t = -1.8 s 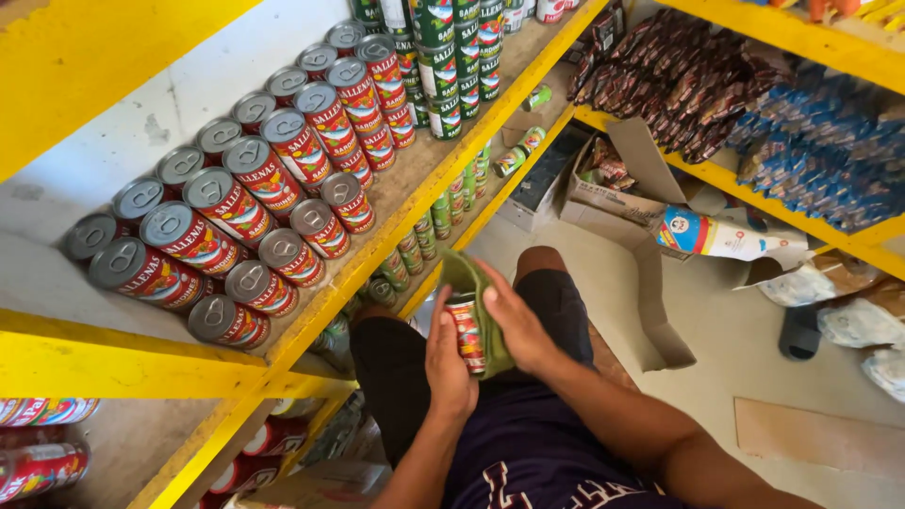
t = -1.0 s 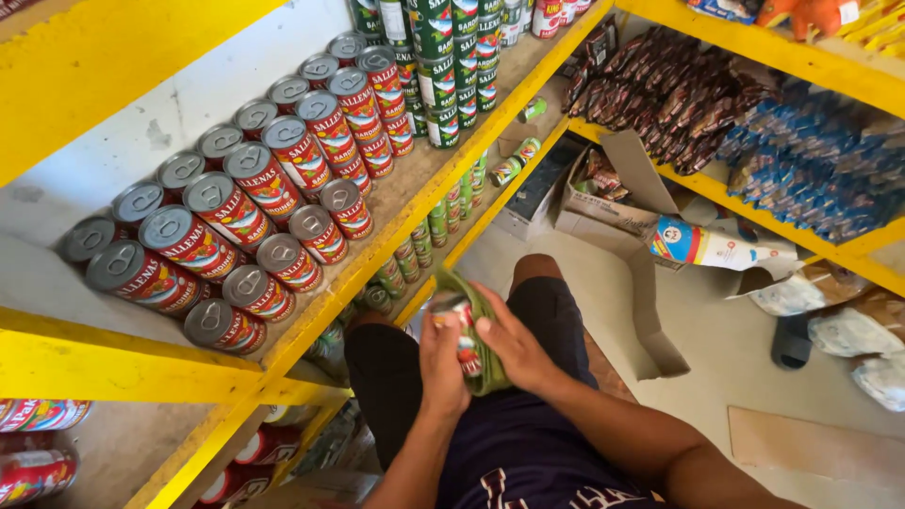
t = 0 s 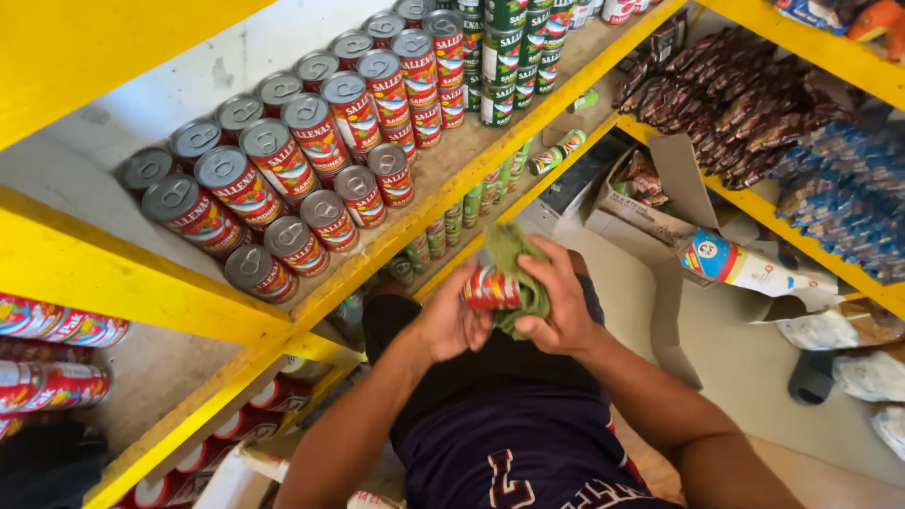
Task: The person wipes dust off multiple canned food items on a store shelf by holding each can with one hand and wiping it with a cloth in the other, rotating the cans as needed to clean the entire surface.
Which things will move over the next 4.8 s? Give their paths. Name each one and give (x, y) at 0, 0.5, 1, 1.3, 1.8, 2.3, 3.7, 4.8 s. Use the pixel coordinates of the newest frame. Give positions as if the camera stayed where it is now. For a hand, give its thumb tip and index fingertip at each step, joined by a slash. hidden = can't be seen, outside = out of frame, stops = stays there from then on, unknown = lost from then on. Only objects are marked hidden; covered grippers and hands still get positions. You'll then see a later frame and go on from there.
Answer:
red Sallenas sardine can: (493, 290) (493, 343) (472, 395) (473, 346) (487, 351) (494, 350) (498, 348) (488, 349)
green cloth: (519, 277) (511, 334) (490, 374) (495, 341) (504, 336) (512, 335) (494, 307) (509, 327)
left hand: (468, 262)/(497, 299) (498, 369)/(478, 330) (462, 403)/(466, 381) (475, 376)/(461, 344) (500, 365)/(477, 336) (508, 363)/(484, 337) (491, 325)/(485, 302) (460, 328)/(491, 337)
right hand: (528, 317)/(530, 253) (519, 331)/(507, 305) (503, 408)/(491, 352) (498, 326)/(477, 302) (502, 336)/(487, 307) (505, 337)/(491, 312) (500, 305)/(488, 271) (506, 337)/(499, 301)

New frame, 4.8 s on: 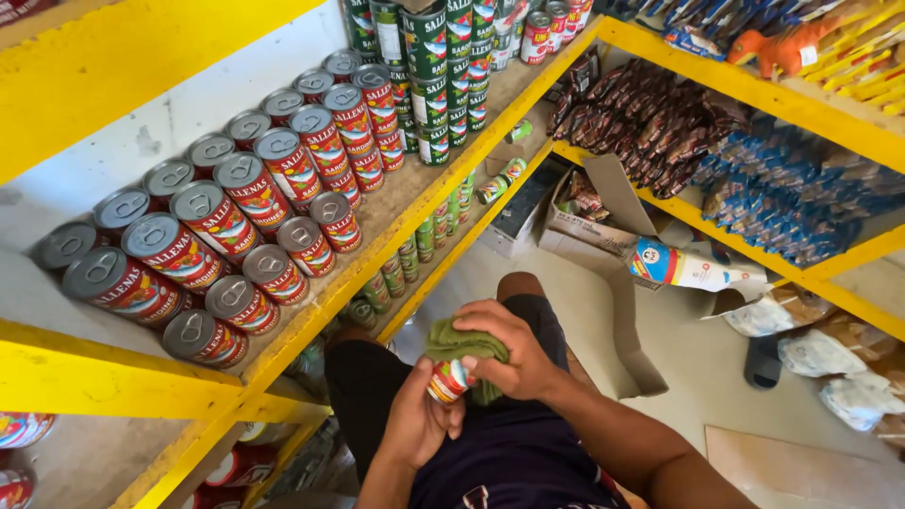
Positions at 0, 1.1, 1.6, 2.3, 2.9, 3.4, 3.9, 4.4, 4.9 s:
red Sallenas sardine can: (454, 378) (461, 368) (455, 362) (434, 345) (459, 395) (471, 368) (477, 370) (449, 378) (461, 361)
green cloth: (470, 352) (468, 339) (452, 332) (453, 342) (479, 371) (487, 347) (486, 343) (455, 354) (445, 320)
left hand: (423, 360)/(455, 365) (440, 359)/(465, 348) (445, 357)/(442, 332) (423, 337)/(420, 316) (443, 364)/(476, 376) (445, 366)/(470, 361) (480, 383)/(470, 356) (420, 358)/(445, 345) (449, 341)/(437, 309)
right hand: (467, 362)/(457, 328) (468, 338)/(460, 312) (459, 329)/(442, 296) (470, 359)/(474, 313) (477, 398)/(450, 347) (485, 342)/(471, 318) (483, 345)/(465, 315) (453, 368)/(442, 322) (455, 331)/(444, 287)

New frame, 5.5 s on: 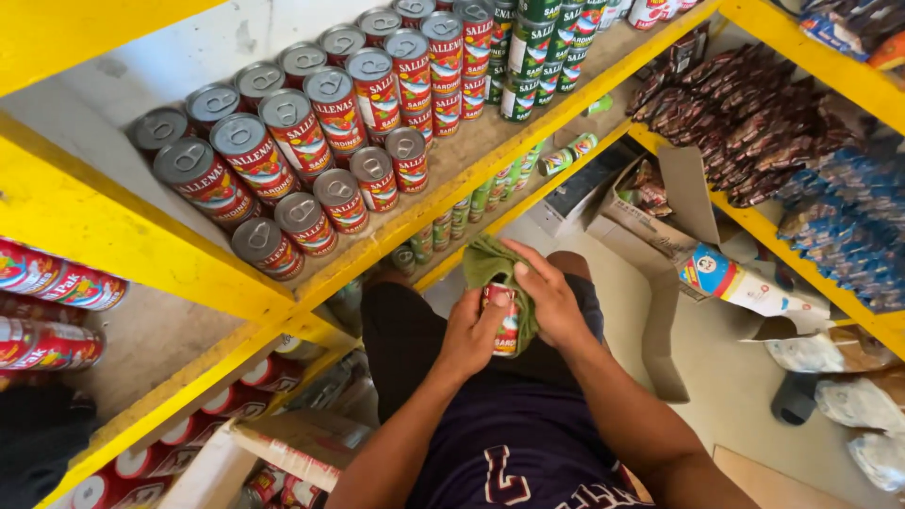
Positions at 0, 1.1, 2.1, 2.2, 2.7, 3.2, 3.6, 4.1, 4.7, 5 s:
red Sallenas sardine can: (501, 320) (485, 328) (501, 332) (522, 329) (502, 338) (510, 333) (526, 335) (511, 338) (497, 330) (480, 303)
green cloth: (501, 283) (509, 306) (531, 315) (536, 315) (531, 317) (540, 310) (544, 309) (539, 314) (510, 300) (488, 323)
left hand: (505, 299)/(506, 295) (471, 302)/(492, 308) (499, 330)/(489, 306) (529, 345)/(505, 307) (496, 331)/(496, 320) (471, 318)/(512, 338) (521, 359)/(505, 316) (504, 342)/(506, 321) (477, 320)/(494, 305) (467, 314)/(465, 281)
right hand: (515, 270)/(501, 245) (511, 325)/(508, 266) (524, 334)/(526, 288) (542, 303)/(525, 284) (527, 333)/(526, 292) (539, 329)/(542, 277) (551, 314)/(538, 279) (541, 321)/(529, 281) (520, 320)/(525, 278) (494, 365)/(492, 324)

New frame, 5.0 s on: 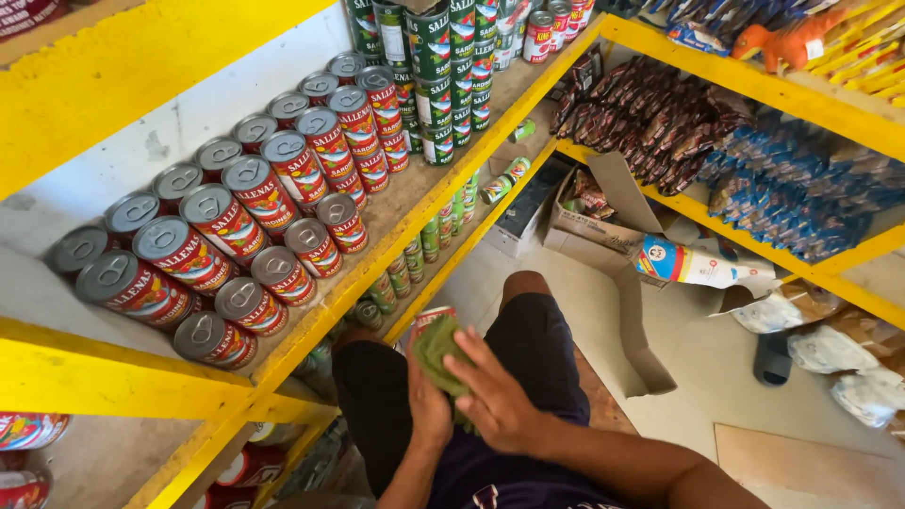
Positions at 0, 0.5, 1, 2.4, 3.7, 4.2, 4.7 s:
red Sallenas sardine can: (438, 341) (459, 357) (466, 366) (445, 353) (480, 357) (502, 373) (473, 356)
green cloth: (445, 361) (475, 343) (477, 352) (465, 351) (503, 341) (514, 346) (481, 330)
left hand: (427, 354)/(421, 322) (441, 352)/(448, 333) (477, 374)/(453, 360) (445, 350)/(444, 330) (449, 360)/(474, 346) (479, 369)/(481, 361) (452, 351)/(461, 336)
right hand: (460, 401)/(449, 361) (476, 324)/(452, 312) (470, 348)/(449, 326) (471, 372)/(476, 323) (495, 332)/(484, 309) (505, 337)/(487, 316) (488, 349)/(482, 314)

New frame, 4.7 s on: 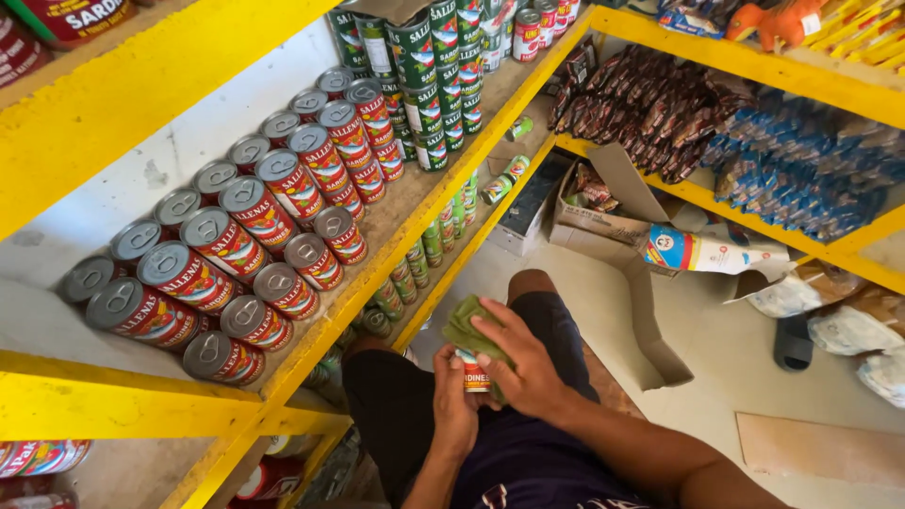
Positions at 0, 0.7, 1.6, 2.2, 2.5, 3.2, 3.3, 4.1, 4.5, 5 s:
red Sallenas sardine can: (474, 362) (490, 384) (494, 386) (454, 330) (478, 337) (475, 336) (474, 337) (471, 339) (469, 366) (472, 370)
green cloth: (478, 336) (508, 359) (501, 363) (467, 349) (487, 313) (495, 301) (506, 302) (516, 312) (486, 340) (498, 342)
left hand: (452, 359)/(461, 343) (464, 365)/(502, 374) (477, 374)/(486, 367) (447, 335)/(434, 305) (476, 343)/(456, 309) (454, 340)/(447, 301) (461, 342)/(440, 298) (463, 342)/(474, 311) (443, 344)/(486, 343) (452, 349)/(477, 331)
right hand: (485, 355)/(478, 321) (508, 362)/(481, 330) (494, 365)/(472, 335) (479, 375)/(473, 332) (485, 303)/(474, 272) (504, 265)/(479, 269) (515, 266)/(486, 261) (552, 267)/(514, 255) (497, 339)/(472, 314) (508, 337)/(496, 316)

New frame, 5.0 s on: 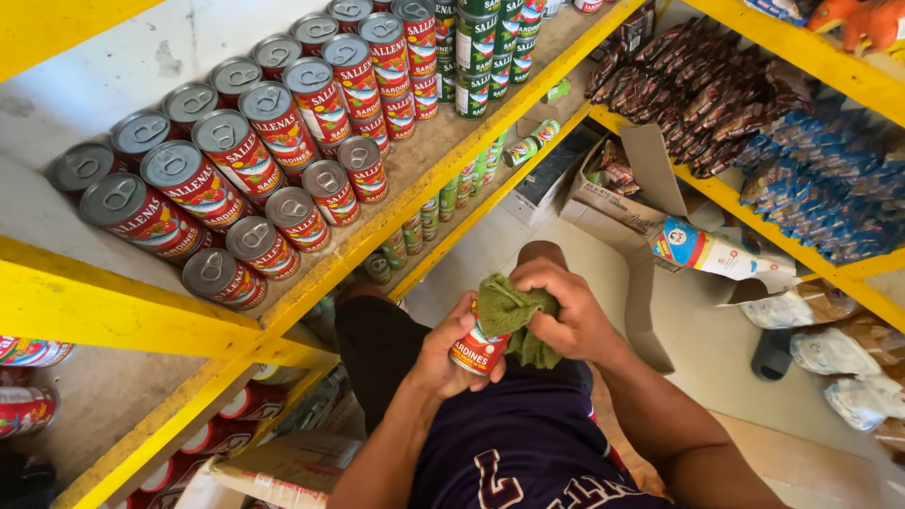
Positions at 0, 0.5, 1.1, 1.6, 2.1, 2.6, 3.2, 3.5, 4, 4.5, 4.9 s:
red Sallenas sardine can: (484, 339) (487, 339) (480, 327) (483, 333) (479, 338) (477, 340) (473, 334) (470, 320) (468, 316) (468, 324) (474, 331)
green cloth: (518, 315) (521, 315) (535, 315) (535, 319) (531, 325) (528, 328) (518, 328) (517, 325) (518, 329) stops
left hand: (468, 315)/(494, 300) (493, 330)/(487, 310) (469, 312)/(486, 304) (489, 328)/(486, 311) (476, 331)/(482, 317) (473, 330)/(482, 320) (492, 354)/(473, 305) (482, 342)/(477, 305) (487, 342)/(430, 271) (478, 340)/(447, 304) (491, 363)/(449, 312)
right hand: (529, 312)/(521, 288) (524, 300)/(514, 282) (529, 306)/(525, 288) (536, 317)/(527, 298) (532, 323)/(523, 306) (536, 328)/(525, 307) (516, 315)/(510, 302) (517, 310)/(485, 278) (528, 331)/(495, 280) (521, 330)/(496, 285) (529, 323)/(495, 286)

